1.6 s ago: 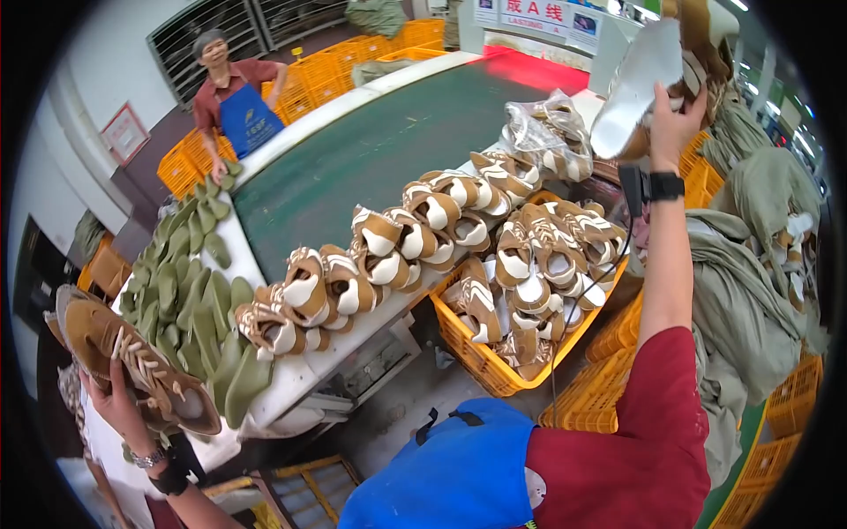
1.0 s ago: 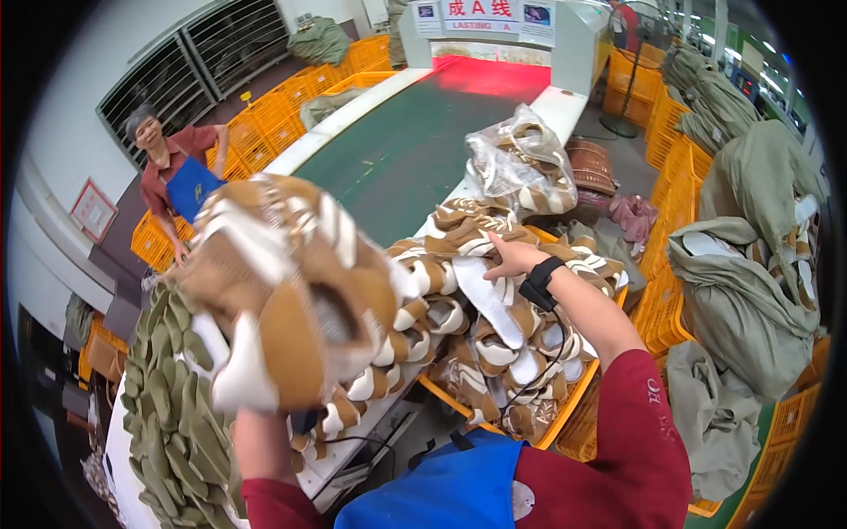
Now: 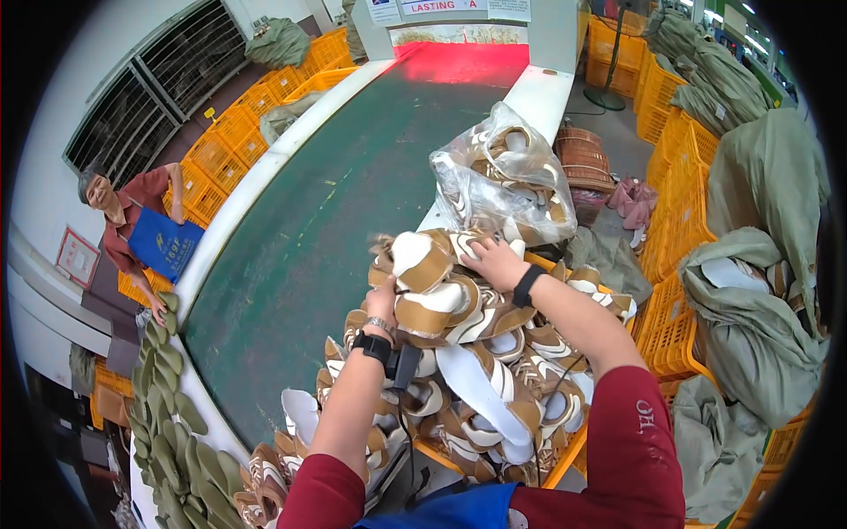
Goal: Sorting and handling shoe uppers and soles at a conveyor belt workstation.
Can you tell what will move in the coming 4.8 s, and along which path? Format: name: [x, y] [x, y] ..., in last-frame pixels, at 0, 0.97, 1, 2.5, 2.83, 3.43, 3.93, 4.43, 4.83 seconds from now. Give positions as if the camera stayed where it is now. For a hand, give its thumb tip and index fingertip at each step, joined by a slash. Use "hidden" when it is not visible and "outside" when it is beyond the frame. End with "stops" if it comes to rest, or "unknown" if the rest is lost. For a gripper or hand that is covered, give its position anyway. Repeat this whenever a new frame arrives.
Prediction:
bunch of brown and white shoe uppers: [430, 278] [450, 248] stops
brown upper with white underside: [487, 390] [487, 390] [487, 390] [436, 195] [396, 333] [412, 320] stops
brown upper with white heel: hidden hidden hidden [378, 355] [342, 315] [291, 249] [346, 437] [279, 419] [356, 371]
left hand: [393, 277]/[390, 284] [405, 216]/[394, 208] [400, 217]/[388, 209] [401, 413]/[414, 379] [349, 280]/[350, 255] [236, 303]/[264, 275] [264, 488]/[289, 457] [221, 464]/[240, 447] [378, 407]/[373, 374]
right hand: [481, 274]/[466, 258] [559, 405]/[561, 382] [548, 413]/[551, 386] [467, 379]/[505, 362] [438, 388]/[442, 372] [523, 403]/[521, 385] [380, 390]/[357, 384] [436, 391]/[426, 361] [582, 418]/[573, 410]

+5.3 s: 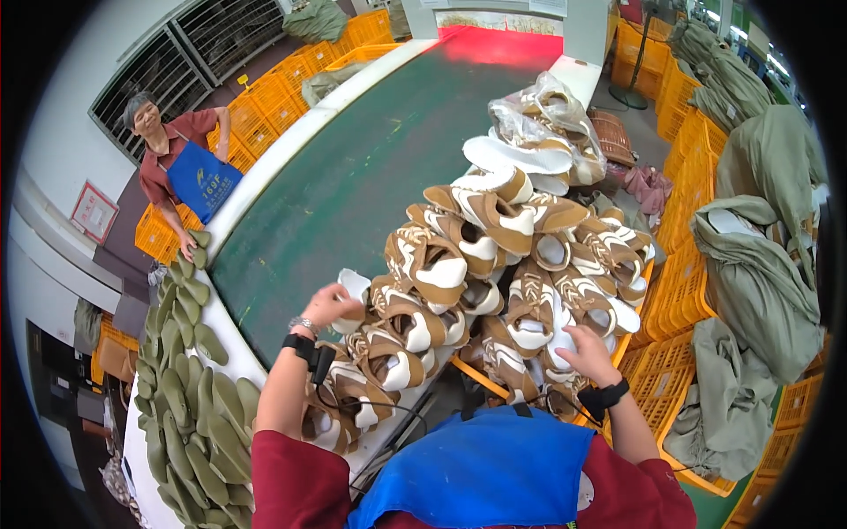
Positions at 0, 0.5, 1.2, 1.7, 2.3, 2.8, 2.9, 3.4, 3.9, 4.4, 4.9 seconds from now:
brown upper with white heel: [349, 299] [352, 325] [325, 233] [325, 233] [325, 233] [310, 234] [322, 233] [330, 344] [351, 363] stops
brown upper with white underside: [561, 331] [566, 333] [597, 294] [437, 274] [383, 286] [401, 315] [408, 311] [401, 302] [366, 323] stops
brown upper with white underside: hidden [585, 298] [585, 298] [585, 298] [585, 298] [585, 298] [585, 298] [585, 298] [579, 295] [614, 316] [558, 338]
left hand: [356, 303]/[346, 296] [398, 363]/[384, 356] [441, 294]/[433, 281] [366, 279]/[382, 254] [298, 251]/[281, 231] [319, 248]/[313, 248] [315, 252]/[310, 250] [282, 337]/[283, 321] [305, 345]/[315, 314] [551, 332]/[562, 283] [481, 308]/[480, 273]
right hand: [562, 350]/[569, 330] [573, 351]/[588, 329] [628, 351]/[639, 315] [521, 321]/[505, 272] [426, 340]/[402, 325] [413, 352]/[394, 333] [413, 349]/[399, 330] [443, 351]/[432, 331] [602, 334]/[597, 322] [660, 347]/[646, 341] [633, 351]/[620, 341]

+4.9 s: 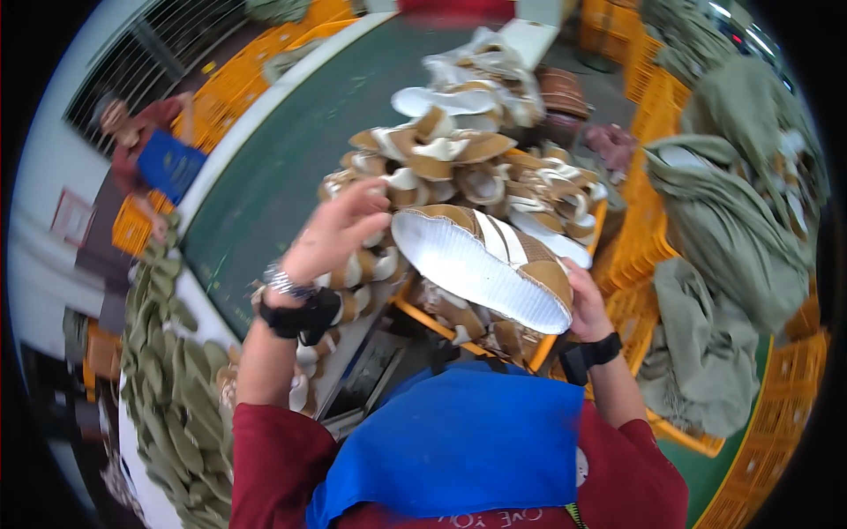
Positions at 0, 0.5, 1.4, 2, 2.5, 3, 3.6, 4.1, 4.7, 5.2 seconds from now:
brown upper with white underside: [483, 264] [324, 221] [355, 193] stops
brown upper with white laces: hidden hidden [493, 299] [544, 238] [530, 184] [534, 196] stops
brown upper with white stripes: hidden hidden [452, 306] [439, 307] [425, 308] [440, 307] [450, 274] [408, 313] [458, 285] [368, 284]
brown upper with white laces: hidden hidden hidden hidden hidden hidden hidden [512, 313] [499, 306] [420, 315]
left hand: [375, 220]/[376, 191] [112, 448]/[110, 440] [471, 334]/[461, 331] [438, 319]/[434, 325] [431, 328]/[421, 319] [458, 330]/[442, 320] [475, 310]/[452, 281] [422, 337]/[404, 317] [468, 315]/[459, 292] [402, 330]/[393, 311]
right hand: [563, 271]/[548, 262] [342, 250]/[342, 235] [502, 322]/[503, 305] [602, 250]/[585, 249] [529, 240]/[531, 236] [516, 299]/[515, 287] [487, 355]/[476, 321] [534, 304]/[537, 287] [503, 252]/[502, 247] [485, 324]/[483, 315]

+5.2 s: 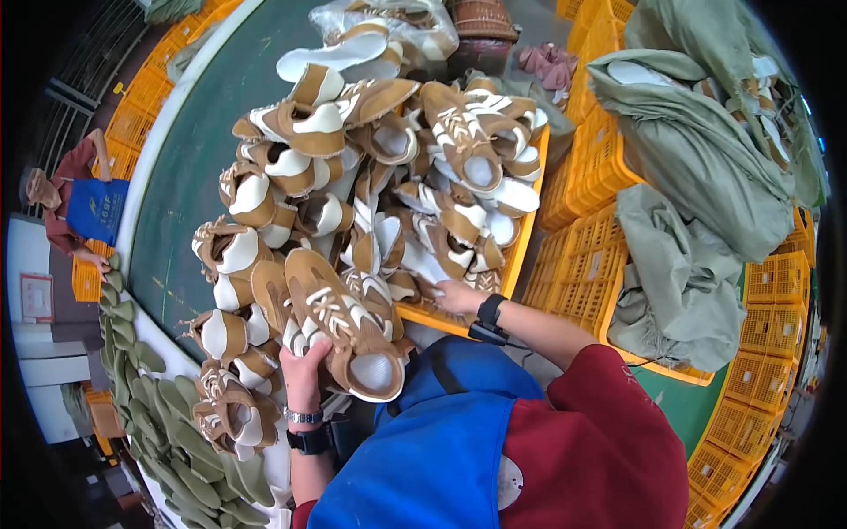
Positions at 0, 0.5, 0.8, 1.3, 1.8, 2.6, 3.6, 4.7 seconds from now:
brown upper with white stripes: [278, 304] [323, 311] [346, 290] [394, 317] [399, 323] [387, 284] [356, 266] [356, 266]
brown upper with white laces: [341, 324] [369, 328] [376, 315] [363, 319] [365, 326] [409, 273] [410, 257] [410, 257]
brown upper with white underside: [443, 212] [443, 212] [462, 287] [421, 189] [431, 202] stops
brown upper with white underside: hidden hidden hidden [428, 269] [431, 276] [470, 279] [341, 348] [369, 380]
left hand: [331, 340]/[319, 318] [362, 344]/[350, 326] [356, 319]/[362, 312] [345, 318]/[357, 317] [346, 326]/[358, 323] [402, 286]/[409, 290] [337, 355]/[328, 341] [368, 387]/[358, 378]
right hand: [432, 293]/[428, 282] [429, 295]/[438, 283] [506, 297]/[479, 300] [458, 240]/[446, 213] [429, 285]/[442, 291] [515, 322]/[509, 299] [400, 314]/[400, 316] [407, 284]/[405, 261]

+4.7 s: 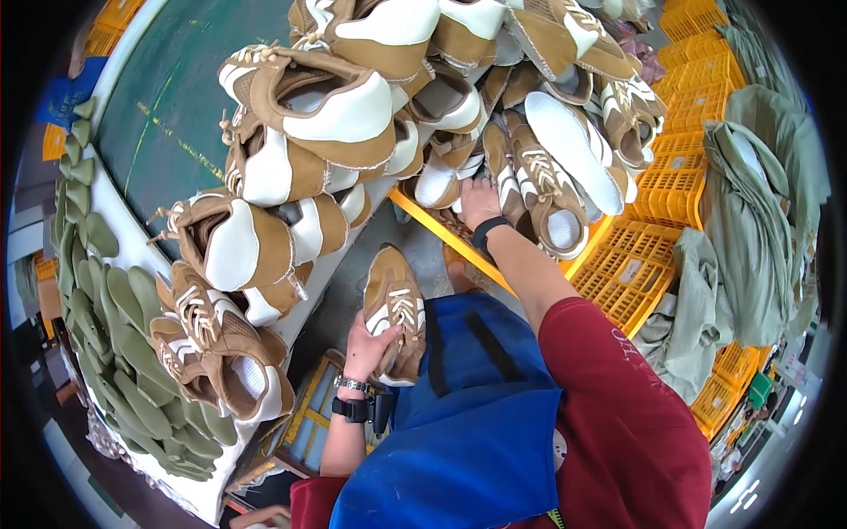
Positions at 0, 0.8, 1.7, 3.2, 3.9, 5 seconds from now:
brown upper with white laces: [545, 188] [545, 188] [545, 188] [519, 181] [512, 175] [521, 175]
brown upper with white underside: [394, 315] [458, 238] [401, 264] [416, 257] [435, 183] [416, 168]
brown upper with white heel: hidden [604, 210] [576, 163] [592, 162] stops
brown upper with white underside: hidden hidden hidden [579, 258] [579, 258] [542, 237]
left hand: [398, 327]/[382, 310] [443, 238]/[434, 191] [400, 274]/[407, 262] [421, 259]/[423, 241] [456, 240]/[445, 218] [451, 222]/[442, 187]
right hand: [459, 210]/[467, 185] [617, 249]/[581, 251] [568, 183]/[599, 163] [506, 235]/[506, 215] [458, 234]/[459, 233] [507, 239]/[540, 233]

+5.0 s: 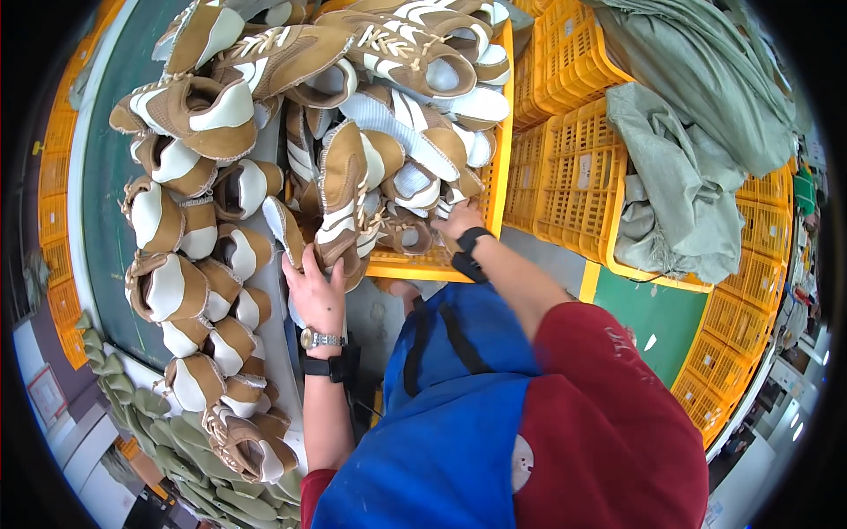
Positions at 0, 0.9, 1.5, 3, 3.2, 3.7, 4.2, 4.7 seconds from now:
brown upper with white laces: [344, 198] [332, 192] [330, 200] [308, 302] [275, 352] [265, 517] [147, 488] [129, 417]
brown upper with white underside: [286, 241] [286, 243] [281, 239] [366, 391] [362, 414] [214, 520] [152, 478] [141, 431]
brown upper with white underside: [457, 205] [450, 207] [500, 257] hidden hidden [344, 208] stops
left hand: [338, 263]/[308, 244] [352, 274]/[301, 243] [337, 270]/[292, 246] [226, 288]/[252, 246] [214, 363]/[232, 305] [290, 528]/[266, 513] [164, 496]/[154, 495] [159, 428]/[151, 423]
right hand: [434, 222]/[466, 194] [438, 237]/[441, 231] [546, 277]/[540, 261] [373, 279]/[339, 277] [329, 328]/[302, 311] [317, 462]/[265, 445] [292, 283]/[280, 269] [478, 266]/[478, 254]

